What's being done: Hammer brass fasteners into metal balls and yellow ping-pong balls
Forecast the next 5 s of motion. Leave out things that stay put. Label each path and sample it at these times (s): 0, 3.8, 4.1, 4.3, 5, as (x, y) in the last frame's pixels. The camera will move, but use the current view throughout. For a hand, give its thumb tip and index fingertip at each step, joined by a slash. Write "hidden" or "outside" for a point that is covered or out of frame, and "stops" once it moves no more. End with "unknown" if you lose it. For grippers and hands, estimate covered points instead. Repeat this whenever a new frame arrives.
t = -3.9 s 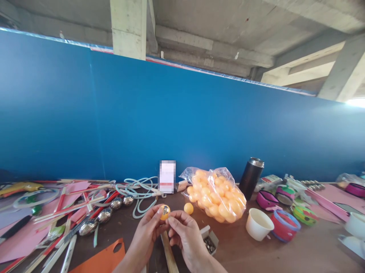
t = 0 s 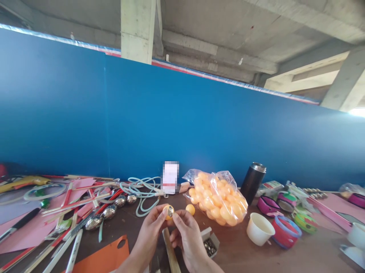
yellow ping-pong ball studded with tacks: (169, 212) (167, 220) (167, 221) (167, 223) outside
wooden-handled hammer: (171, 253) (171, 253) (171, 253) (171, 253) outside
left hand: (167, 208)/(170, 208) (166, 216)/(167, 214) (166, 217)/(168, 215) (167, 219)/(169, 216) outside

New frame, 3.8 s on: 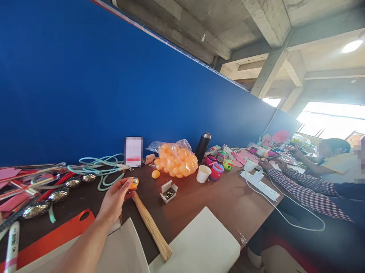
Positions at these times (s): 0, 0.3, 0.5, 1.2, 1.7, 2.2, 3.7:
yellow ping-pong ball studded with tacks: (133, 184) (134, 184) (134, 185) (160, 209) (138, 197) stops
wooden-handled hammer: (147, 219) (147, 219) (147, 219) (145, 224) (111, 213) stops
printed paper booklet: (200, 246) (200, 252) (201, 257) (196, 235) (194, 234) (188, 234) (188, 206)
left hand: (132, 180)/(134, 180) (133, 181)/(135, 180) (133, 181)/(135, 181) (163, 213)/(165, 207) (141, 197)/(140, 195) (142, 198)/(140, 196) (143, 196)/(143, 195)

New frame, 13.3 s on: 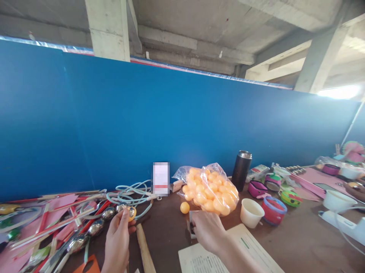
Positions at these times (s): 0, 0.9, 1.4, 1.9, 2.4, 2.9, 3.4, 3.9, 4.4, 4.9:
yellow ping-pong ball studded with tacks: (131, 214) (132, 213) (133, 213) (137, 213) (162, 243) (161, 238) (160, 237) (160, 237) (160, 237) (161, 226)
left hand: (129, 210)/(130, 210) (131, 210)/(131, 210) (131, 210)/(132, 210) (138, 209)/(139, 207) (170, 222)/(169, 237) (170, 226)/(168, 237) (171, 229)/(169, 236) (172, 230)/(171, 236) (172, 231)/(172, 237) (161, 223)/(166, 211)

